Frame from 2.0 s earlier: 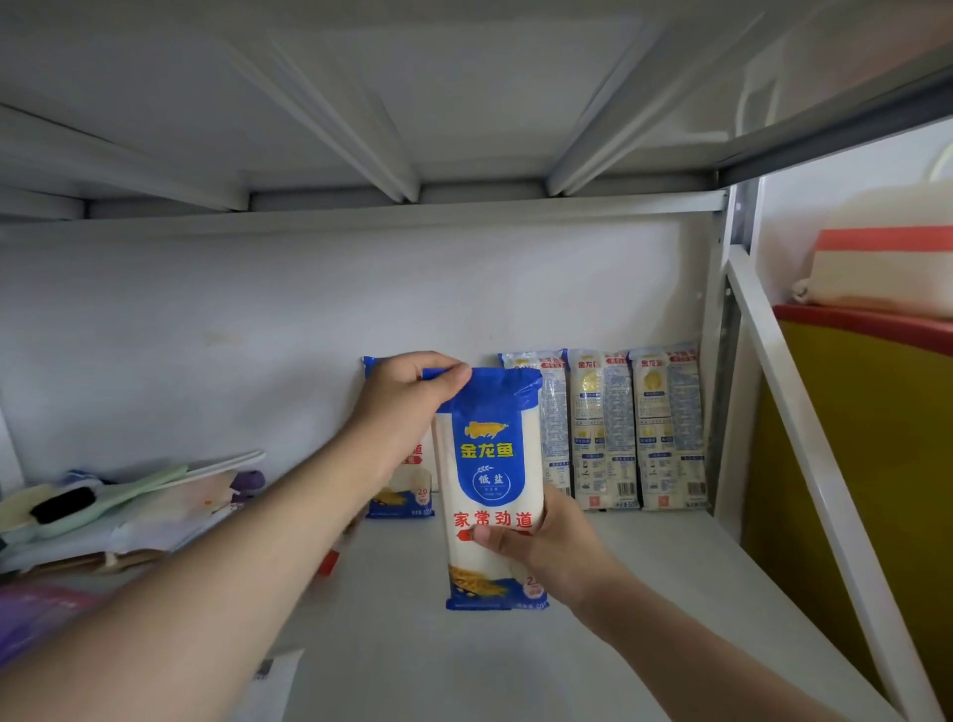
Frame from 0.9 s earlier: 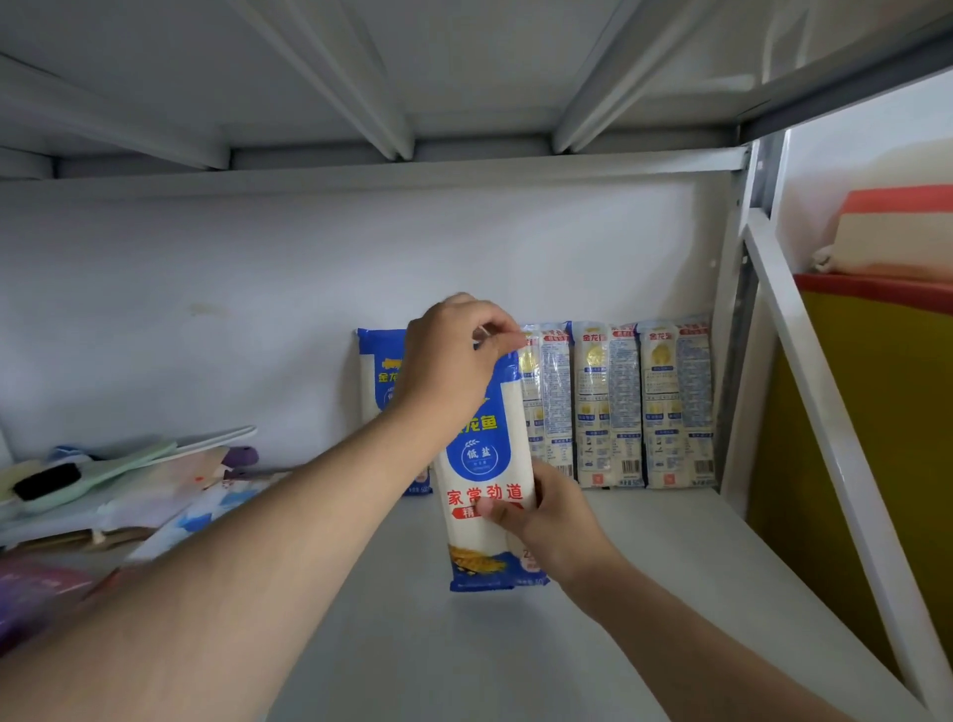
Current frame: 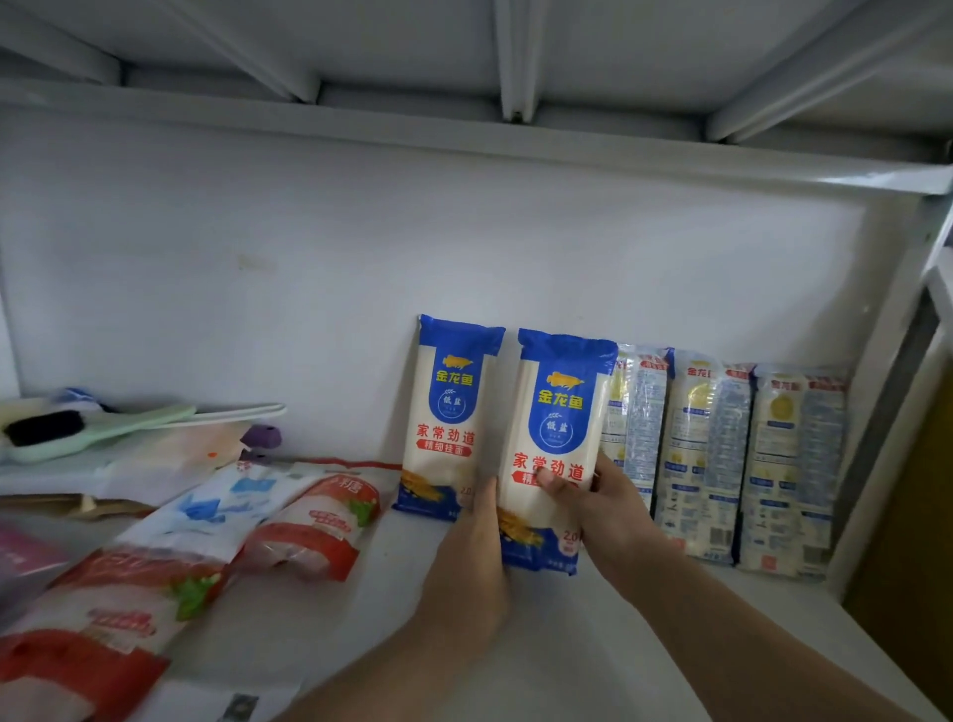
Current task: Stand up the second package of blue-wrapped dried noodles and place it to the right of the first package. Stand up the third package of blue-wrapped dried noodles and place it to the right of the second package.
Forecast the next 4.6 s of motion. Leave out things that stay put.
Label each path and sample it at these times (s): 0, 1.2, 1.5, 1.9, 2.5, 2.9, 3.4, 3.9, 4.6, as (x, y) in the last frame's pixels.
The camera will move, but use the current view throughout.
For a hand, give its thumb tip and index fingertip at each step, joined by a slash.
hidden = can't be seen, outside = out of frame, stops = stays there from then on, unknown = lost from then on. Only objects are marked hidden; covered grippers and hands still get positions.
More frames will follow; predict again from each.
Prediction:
blue-and-white dried noodle package: (554, 451) (532, 430) stops
blue-and-white dried noodle package: (636, 433) (636, 433) (636, 433) (636, 433) (614, 445) (611, 450) (643, 434) (674, 523) (655, 582)
left hand: (527, 534)/(503, 478) (539, 547)/(512, 473) (540, 545)/(512, 472) (546, 533)/(522, 474) (643, 490)/(612, 464) (635, 496)/(613, 467) (626, 445)/(658, 432) (731, 637)/(683, 523) (681, 358)/(682, 392)
right hand: (537, 473)/(548, 456) (552, 497)/(548, 479) (548, 484)/(546, 470) (540, 491)/(550, 469) (693, 553)/(693, 505) (682, 562)/(693, 510) (638, 469)/(666, 462) (667, 467)/(669, 490) (679, 529)/(638, 516)

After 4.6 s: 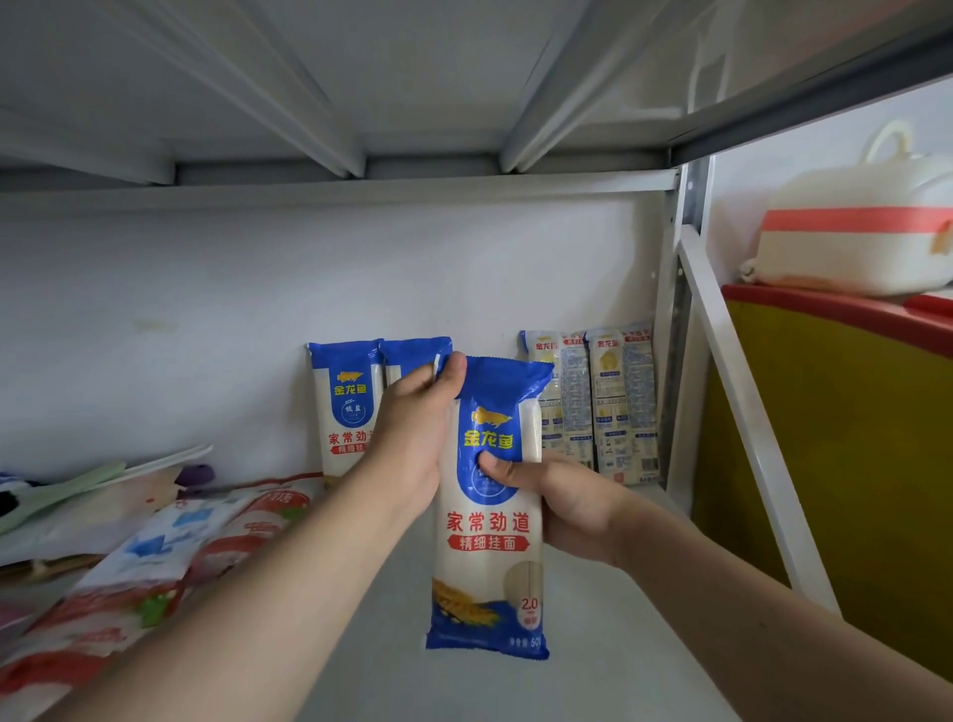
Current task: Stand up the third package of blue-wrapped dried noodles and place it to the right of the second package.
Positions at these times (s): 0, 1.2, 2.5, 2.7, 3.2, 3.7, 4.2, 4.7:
blue-and-white dried noodle package: (490, 506) (493, 478) (519, 449) (504, 455) (496, 442) (480, 418) stops
left hand: (467, 354)/(476, 375) (432, 338)/(434, 375) (512, 547)/(496, 513) (489, 499)/(475, 477) (478, 487)/(464, 458) (484, 489)/(460, 428) (497, 504)/(481, 449) (507, 503)/(482, 455)
right hand: (476, 466)/(459, 464) (487, 470)/(491, 441) (506, 484)/(521, 447) (496, 490)/(508, 457) (505, 465)/(510, 441) (489, 435)/(495, 418) (491, 432)/(498, 436) (495, 459)/(499, 456)

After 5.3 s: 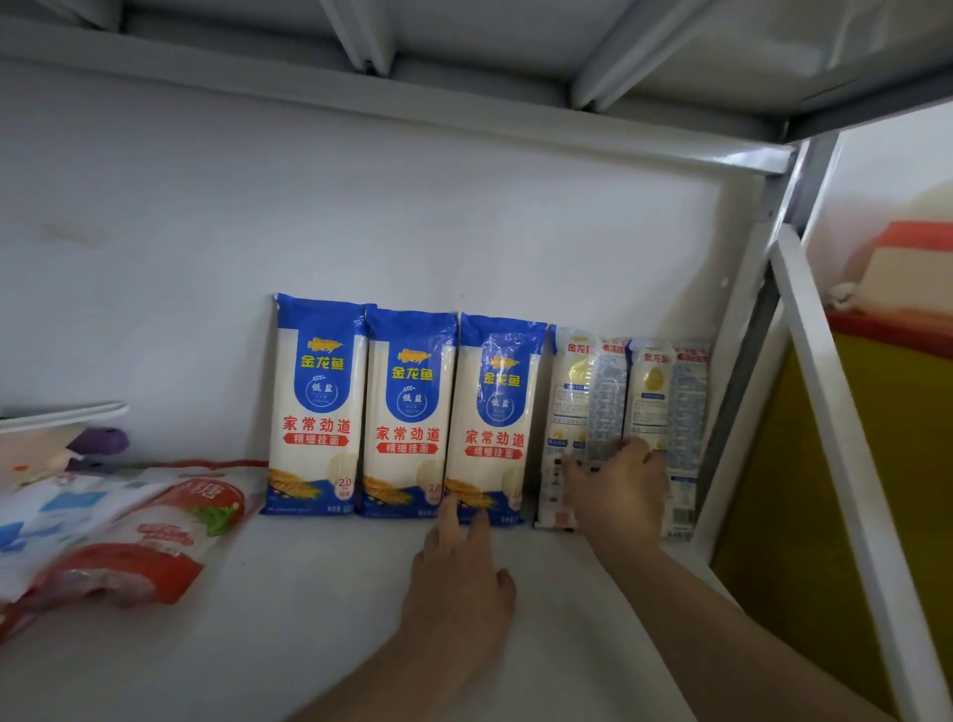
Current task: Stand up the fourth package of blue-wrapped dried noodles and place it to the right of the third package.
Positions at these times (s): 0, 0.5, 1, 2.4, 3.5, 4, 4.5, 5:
blue-and-white dried noodle package: (584, 427) (584, 426) (576, 438) (556, 494) (548, 524) (546, 543) (509, 520) (566, 525)
left hand: (508, 560)/(484, 493) (515, 583)/(500, 516) (511, 599)/(505, 537) (569, 536)/(598, 569) (561, 322)/(549, 354) (568, 339)/(550, 380) (548, 326)/(504, 383) (609, 510)/(564, 468)
right hand: (567, 462)/(622, 452) (540, 464)/(612, 449) (547, 468)/(586, 461) (558, 519)/(550, 503) (560, 554)/(548, 528) (564, 579)/(545, 542) (649, 379)/(621, 390) (656, 340)/(627, 350)

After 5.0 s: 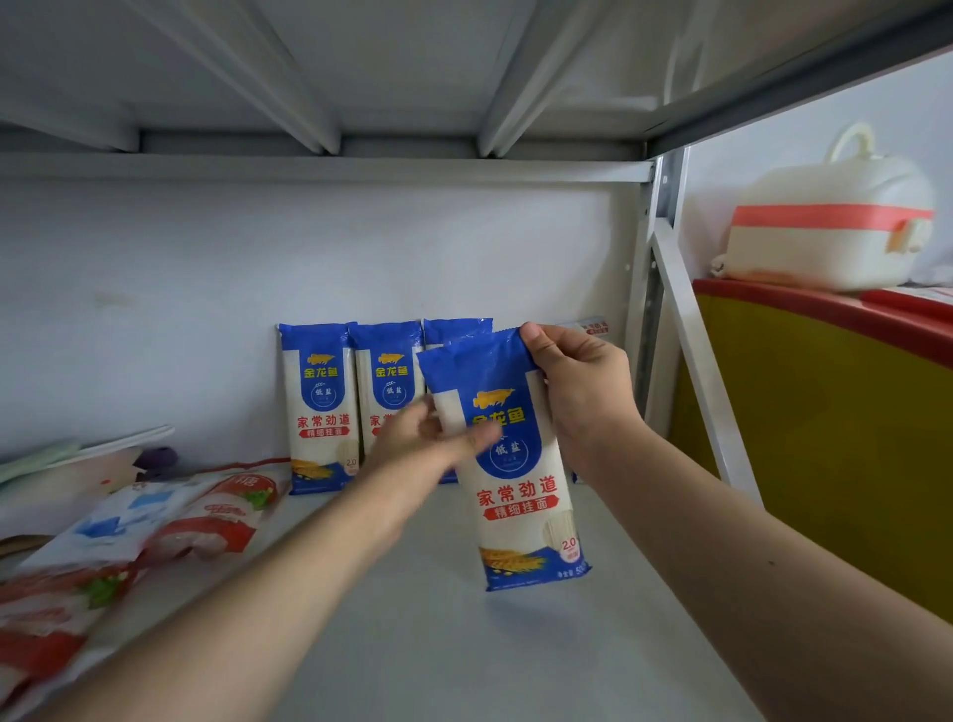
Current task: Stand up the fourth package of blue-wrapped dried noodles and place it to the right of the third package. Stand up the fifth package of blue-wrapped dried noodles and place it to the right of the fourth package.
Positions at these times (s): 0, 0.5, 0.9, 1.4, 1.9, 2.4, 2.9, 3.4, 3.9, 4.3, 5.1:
blue-and-white dried noodle package: (506, 460) (485, 460) (495, 445) (490, 446) (499, 460) (497, 451) (530, 414) (531, 395) stops
left hand: (504, 431)/(484, 414) (494, 492)/(481, 456) (502, 484)/(482, 449) (492, 503)/(480, 474) (500, 360)/(486, 356) (498, 340)/(489, 342) (453, 460)/(444, 444) (437, 502)/(445, 489) (440, 512)/(453, 498) (447, 520)/(463, 503) (454, 521)/(468, 499)
right hand: (525, 324)/(511, 333) (519, 379)/(519, 372) (513, 458)/(512, 446) (492, 479)/(500, 452) (496, 498)/(502, 472) (500, 489)/(503, 470) (533, 442)/(537, 426) (533, 409)/(537, 398) (528, 412)/(534, 407) (504, 456)/(535, 432) (544, 453)/(540, 435)

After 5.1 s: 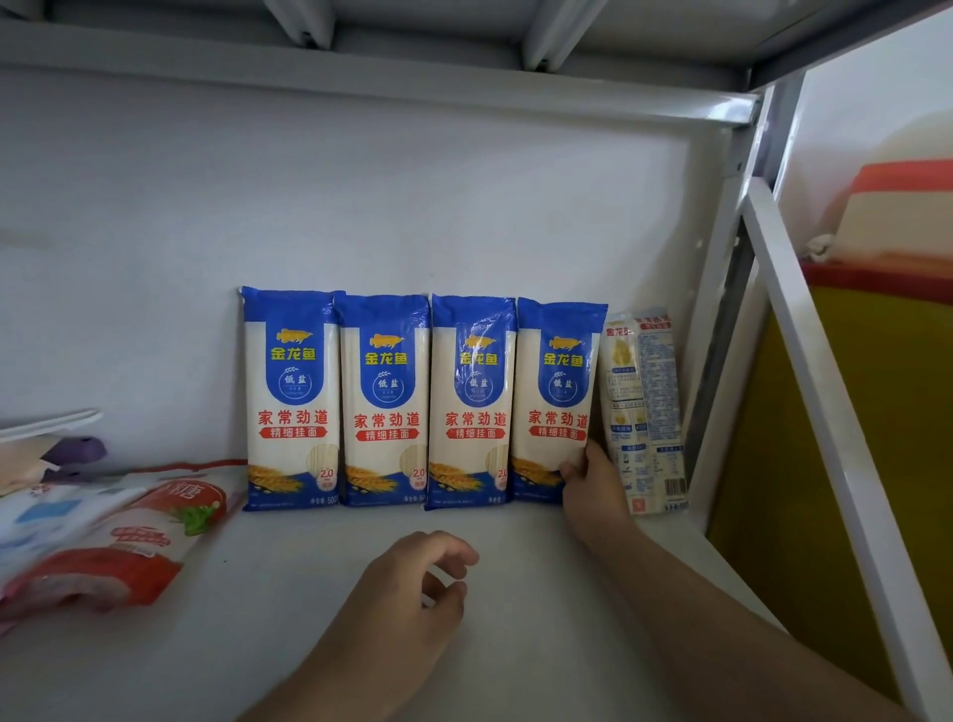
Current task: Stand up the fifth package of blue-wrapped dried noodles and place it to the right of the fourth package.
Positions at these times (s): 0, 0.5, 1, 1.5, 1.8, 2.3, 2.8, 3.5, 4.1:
blue-and-white dried noodle package: (645, 412) (646, 413) (645, 414) (649, 414) (676, 418) (625, 469) (493, 504) (593, 537) (551, 617)
left hand: (461, 574)/(482, 546) (477, 581)/(502, 560) (474, 569)/(513, 558) (487, 573)/(530, 562) (494, 586)/(537, 578) (598, 518)/(543, 487) (502, 485)/(509, 481) (472, 317)/(445, 293) (479, 290)/(472, 351)
right hand: (576, 475)/(570, 450) (638, 435)/(671, 417) (650, 442)/(677, 445) (633, 443)/(643, 436) (658, 443)/(676, 436) (590, 516)/(609, 505) (513, 510)/(562, 417) (570, 449)/(544, 439) (609, 391)/(568, 377)

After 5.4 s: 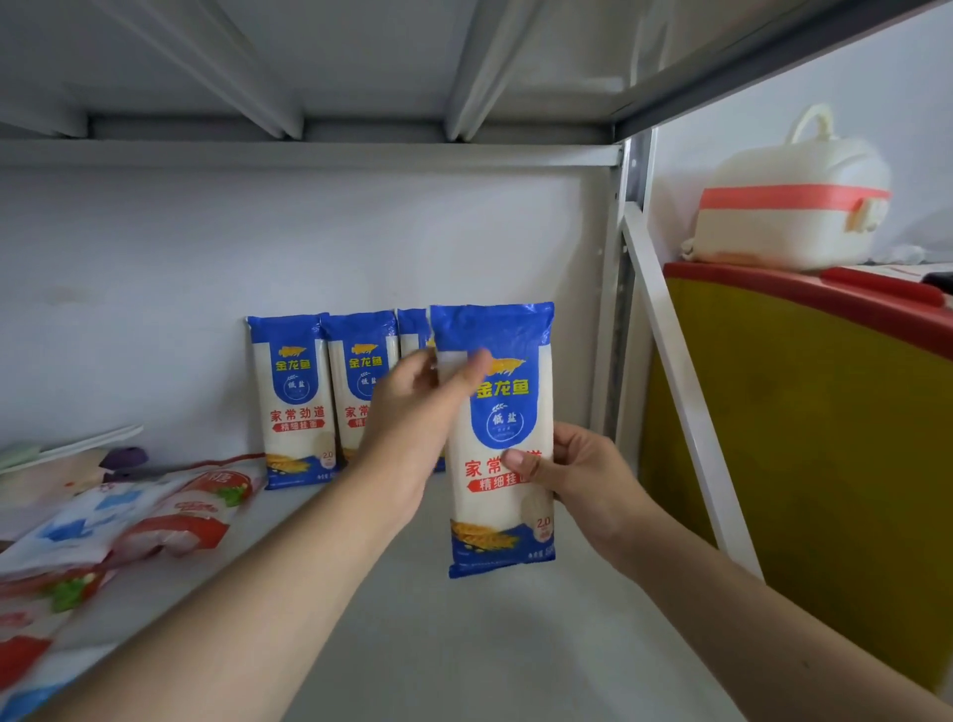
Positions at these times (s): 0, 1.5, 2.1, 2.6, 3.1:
blue-and-white dried noodle package: (497, 439) (572, 383) (566, 384) stops
left hand: (490, 357)/(477, 368) (428, 540)/(445, 526) (443, 520)/(461, 506) (449, 508)/(468, 495) (445, 518)/(461, 500)
right hand: (506, 454)/(503, 439) (573, 406)/(578, 401) (568, 408)/(568, 402) (564, 405)/(569, 402) (563, 403)/(581, 397)

